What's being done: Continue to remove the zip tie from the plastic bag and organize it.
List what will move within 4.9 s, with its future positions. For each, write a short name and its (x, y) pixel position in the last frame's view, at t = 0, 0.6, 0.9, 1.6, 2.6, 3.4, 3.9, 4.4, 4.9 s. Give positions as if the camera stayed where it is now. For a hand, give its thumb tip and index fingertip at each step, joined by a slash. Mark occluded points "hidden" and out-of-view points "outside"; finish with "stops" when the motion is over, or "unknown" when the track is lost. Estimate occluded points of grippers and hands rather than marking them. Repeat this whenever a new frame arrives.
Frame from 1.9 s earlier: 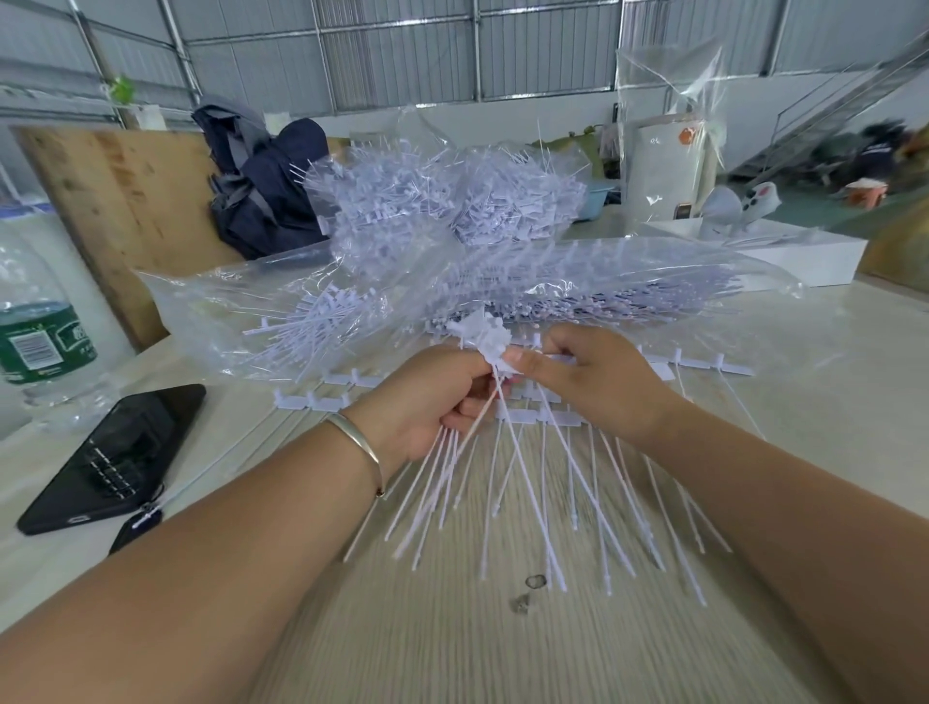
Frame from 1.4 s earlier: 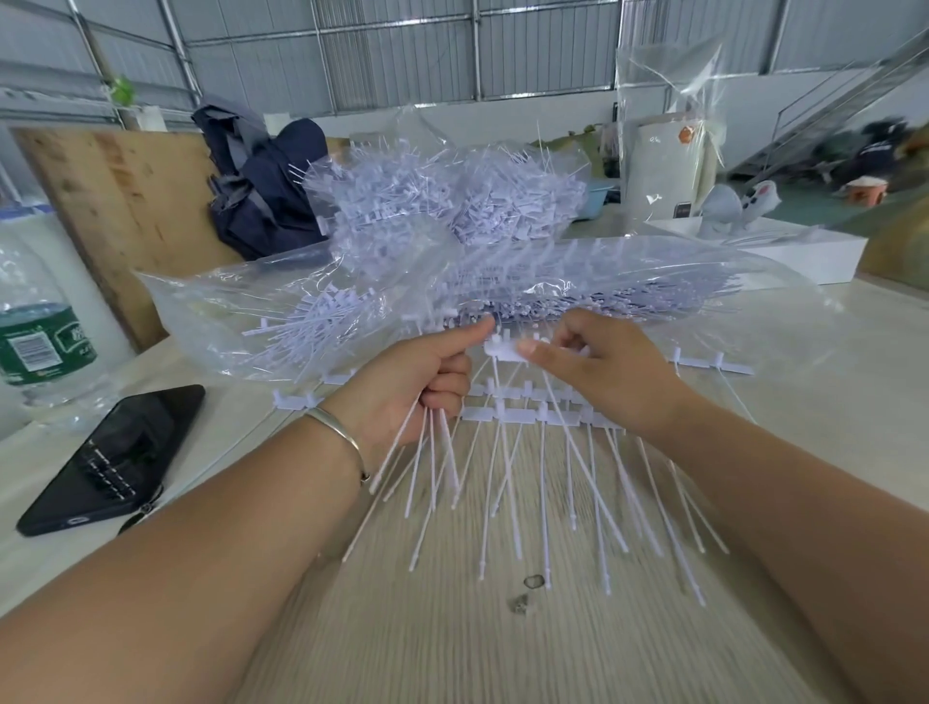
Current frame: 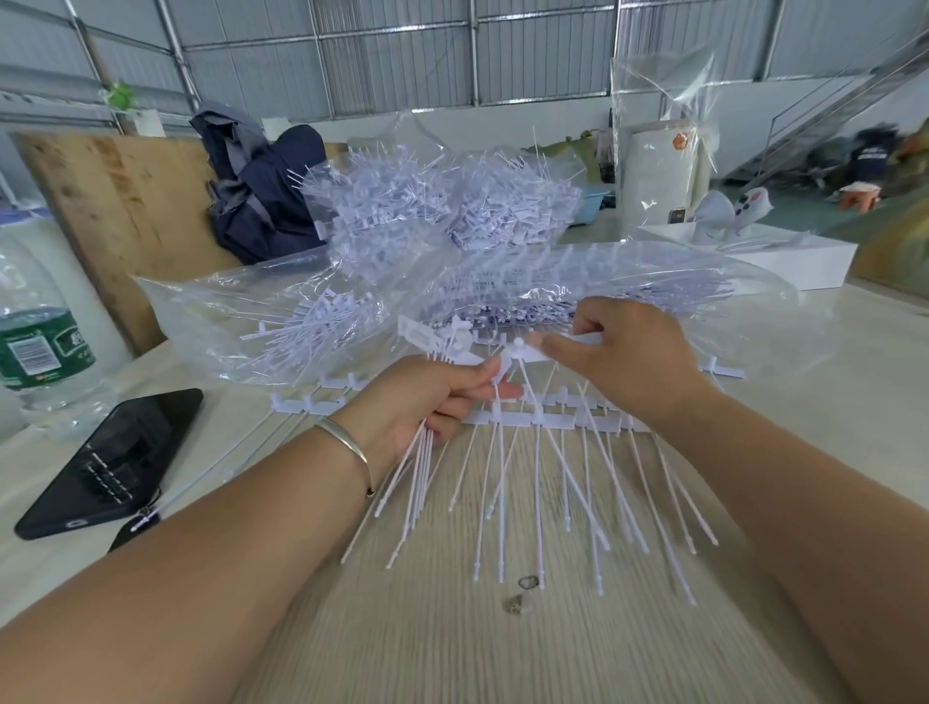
short strip of white zip ties: (534, 363) (540, 359) (530, 363) (538, 400) (526, 389) (522, 409) (521, 396) (526, 383) (515, 361)
left hand: (507, 362)/(505, 384) (511, 344)/(493, 369) (503, 358)/(491, 367) (458, 359)/(447, 368) (477, 380)/(462, 358) (442, 375)/(451, 363) (465, 334)/(490, 353) (515, 356)/(486, 376) (494, 357)/(496, 367)
right hand: (531, 332)/(590, 348) (536, 322)/(586, 344) (547, 320)/(590, 342) (527, 352)/(569, 366) (570, 337)/(569, 357) (554, 354)/(551, 375) (563, 343)/(551, 358) (577, 331)/(549, 342) (517, 335)/(538, 363)

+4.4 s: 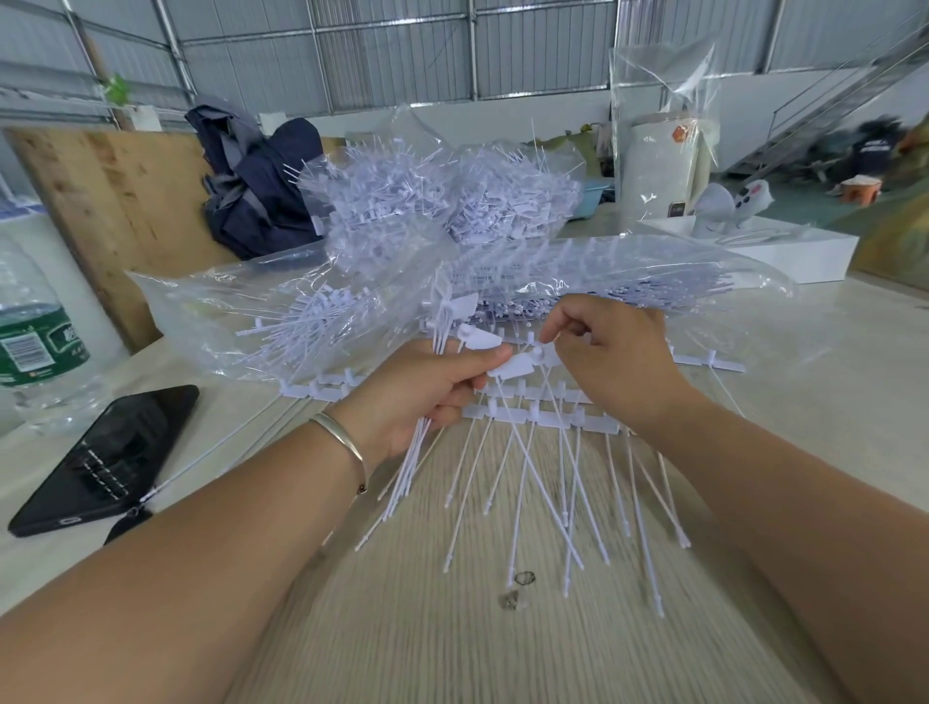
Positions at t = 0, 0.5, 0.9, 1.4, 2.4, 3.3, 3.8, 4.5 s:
short strip of white zip ties: (523, 377) (512, 356) (504, 370) (523, 349) (514, 362) (517, 357) (528, 360) (581, 357)
left hand: (512, 351)/(482, 371) (491, 351)/(493, 362) (516, 363)/(517, 365) (470, 345)/(477, 363) (492, 329)/(494, 368) (494, 346)/(487, 361) (510, 340)/(521, 351) (476, 369)/(446, 365)
right hand: (575, 325)/(546, 336) (513, 330)/(535, 357) (498, 345)/(541, 368) (527, 308)/(579, 351) (514, 331)/(550, 360) (524, 331)/(532, 335) (530, 344)/(531, 341) (594, 346)/(559, 339)

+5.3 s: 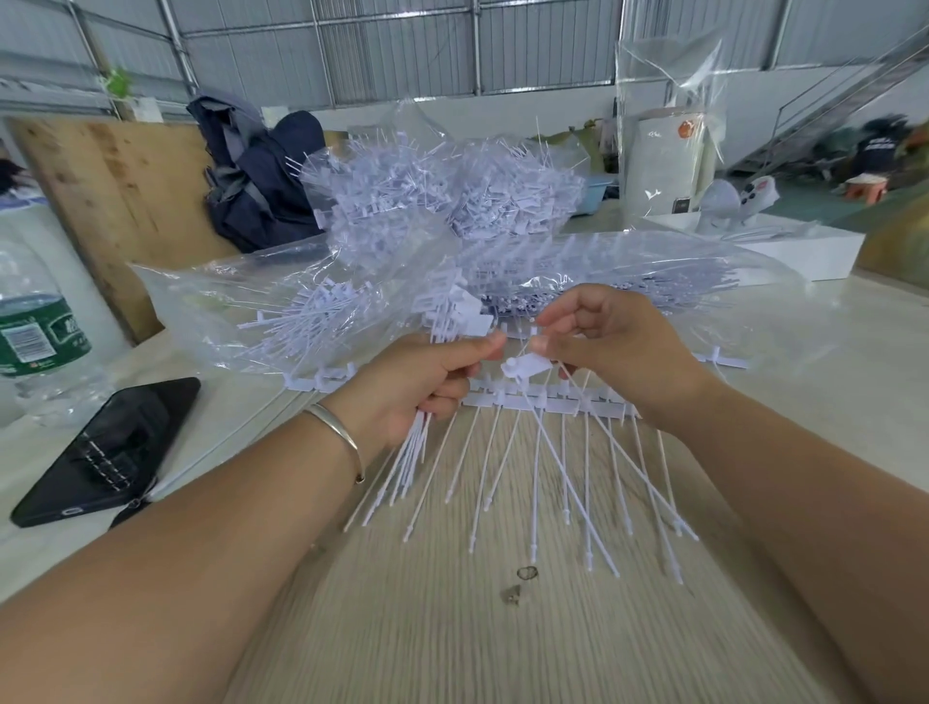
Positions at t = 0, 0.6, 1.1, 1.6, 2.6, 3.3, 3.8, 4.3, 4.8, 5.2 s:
bunch of white zip ties: (433, 377) (439, 378) (436, 376) (437, 375) (449, 381) (454, 384) (455, 367) (462, 378) (446, 348) (445, 333)
short strip of white zip ties: (534, 377) (534, 363) (528, 342) (522, 342) (526, 358) (565, 358) (534, 341) hidden hidden hidden
left hand: (507, 339)/(500, 359) (518, 348)/(500, 369) (504, 328)/(503, 347) (500, 334)/(507, 345) (510, 353)/(508, 360) (526, 389)/(501, 391) (501, 322)/(514, 352) (509, 311)/(484, 355) (445, 258)/(463, 320) (449, 256)/(488, 322)
right hand: (529, 342)/(540, 325) (541, 313)/(542, 326) (560, 326)/(548, 300) (537, 337)/(528, 342) (548, 342)/(532, 335) (568, 344)/(556, 335) (543, 335)/(554, 322) (531, 307)/(549, 331) (467, 380)/(462, 402) (465, 374)/(477, 415)

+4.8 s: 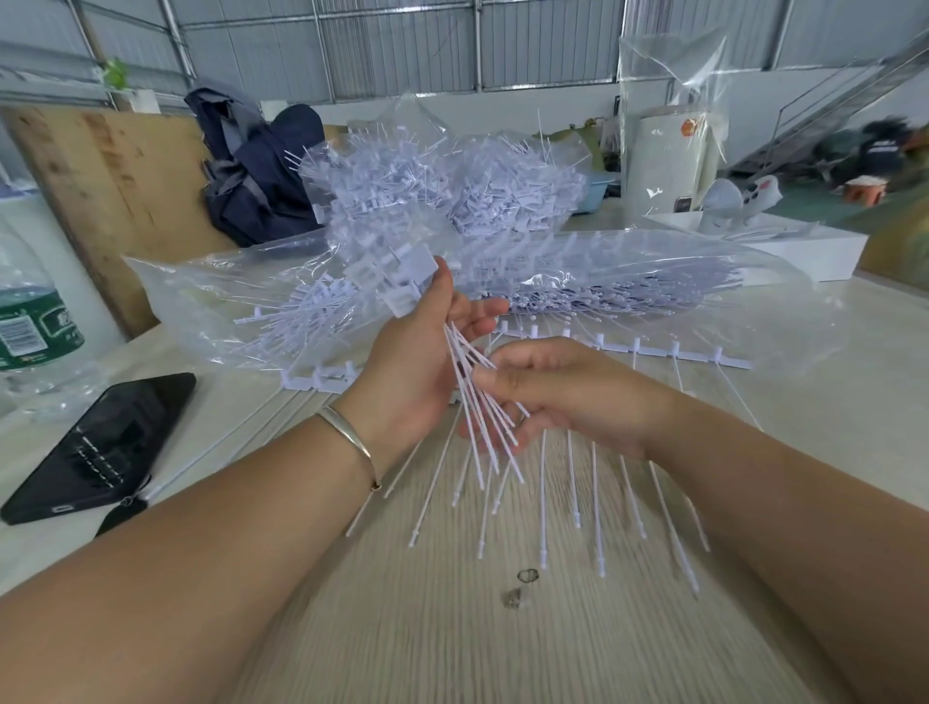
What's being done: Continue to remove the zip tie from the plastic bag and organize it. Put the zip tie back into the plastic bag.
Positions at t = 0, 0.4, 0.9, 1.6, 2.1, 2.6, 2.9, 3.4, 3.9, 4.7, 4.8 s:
bunch of white zip ties: (447, 345) (446, 331) (443, 290) (300, 236) (328, 285) (311, 266) (330, 299) (281, 257) (333, 300) (326, 290) hidden
clear plastic bag of loose zip ties: (292, 302) (292, 302) (292, 302) (292, 302) (300, 289) (317, 305) (320, 301) (305, 291) (286, 244) (289, 261) (284, 275)
left hand: (446, 254)/(465, 317) (450, 251)/(490, 319) (503, 302)/(515, 336) (300, 258)/(301, 260) (284, 301)/(292, 310) (304, 274)/(265, 272) (343, 334)/(303, 312) (270, 297)/(251, 284) (289, 316)/(292, 287) (306, 264)/(297, 270) (346, 262)/(330, 271)
right hand: (468, 378)/(462, 400) (466, 372)/(477, 415) (484, 358)/(519, 402) (481, 264)/(477, 273) (385, 250)/(379, 250) (393, 236)/(395, 242) (385, 193)/(387, 203) (437, 218)/(434, 214) (383, 73)/(400, 138) (400, 175)/(402, 171) (419, 189)/(411, 184)

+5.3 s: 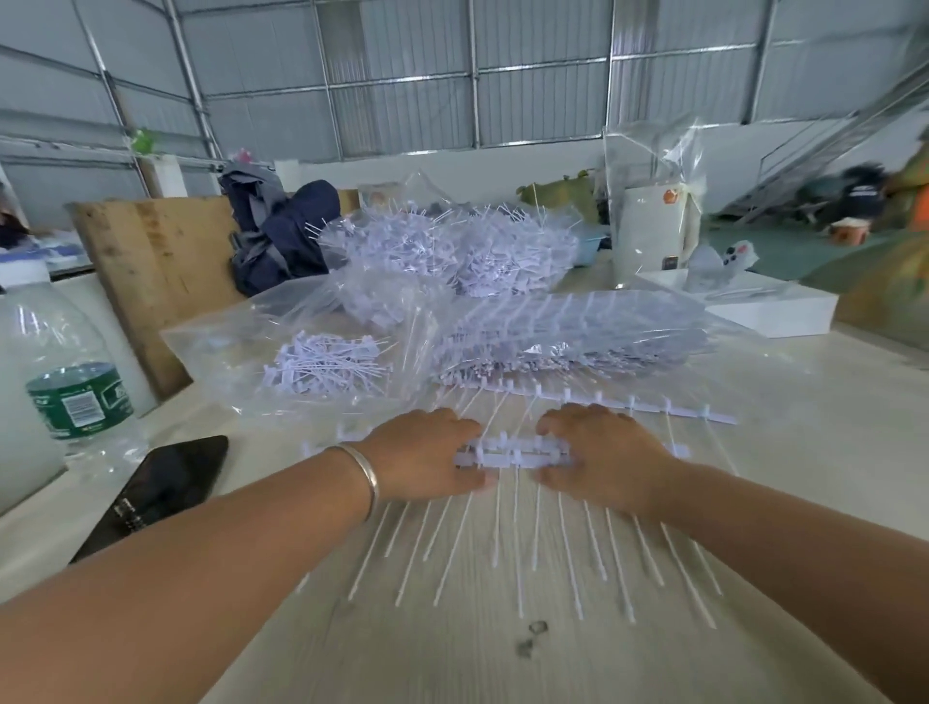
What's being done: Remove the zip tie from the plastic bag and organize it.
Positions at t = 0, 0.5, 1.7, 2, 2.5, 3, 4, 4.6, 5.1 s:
long strip of white zip ties: (512, 459) (529, 452) (543, 435) (553, 418) (551, 447) (609, 444) (619, 427) (629, 433) (628, 441)
left hand: (495, 478)/(474, 453) (540, 450)/(524, 415) (495, 438)/(438, 457) (493, 418)/(434, 449) (460, 412)/(421, 450) (449, 381)/(438, 432) (480, 408)/(477, 418) (494, 430)/(497, 428) (524, 446)/(534, 446)
right hand: (531, 463)/(532, 427) (553, 434)/(551, 439) (558, 432)/(581, 416) (577, 411)/(596, 400) (608, 436)/(593, 413) (514, 433)/(530, 454) (548, 407)/(560, 430) (531, 392)/(550, 444) (526, 398)/(524, 467)

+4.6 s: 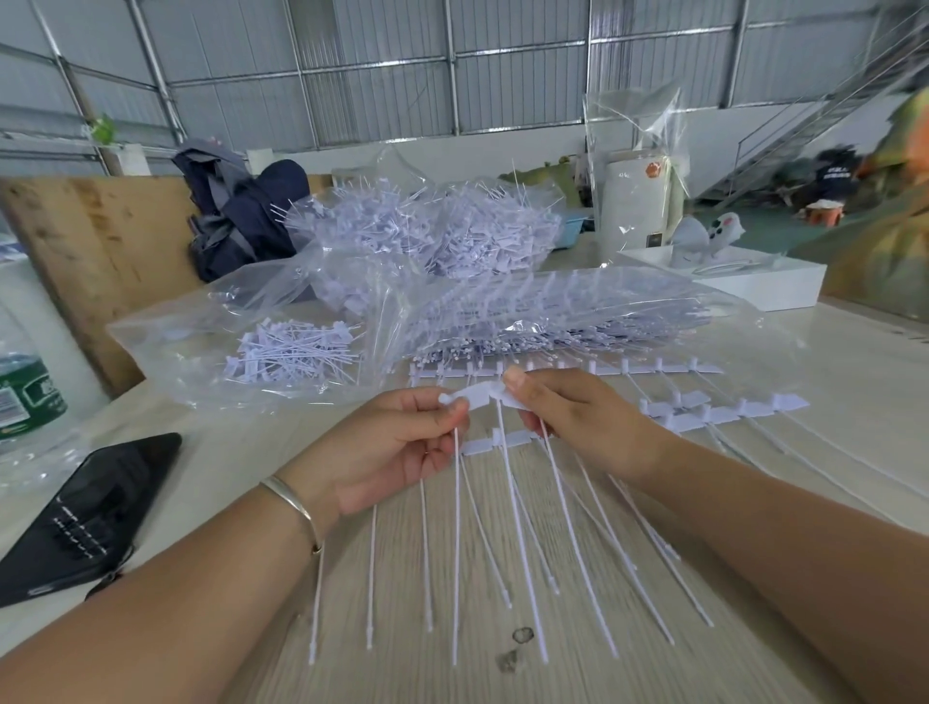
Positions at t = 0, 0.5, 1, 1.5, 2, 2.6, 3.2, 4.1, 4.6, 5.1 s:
small bunch of white zip ties: hidden hidden hidden hidden (424, 433) (405, 475) (389, 461) (403, 464) (383, 472) (388, 475)
left hand: (469, 413)/(473, 411) (501, 428)/(514, 428) (448, 394)/(456, 397) (466, 404)/(451, 409) (455, 449)/(435, 457) (479, 384)/(466, 433) (457, 390)/(445, 403) (446, 406)/(442, 418) (462, 416)/(439, 422) (465, 376)/(463, 417)
right hand: (509, 369)/(532, 426) (502, 374)/(503, 452) (506, 377)/(546, 404) (499, 393)/(506, 416) (516, 410)/(530, 437) (514, 406)/(538, 427) (501, 379)/(559, 401) (497, 388)/(534, 412) (502, 414)/(512, 418) (520, 394)/(509, 394)

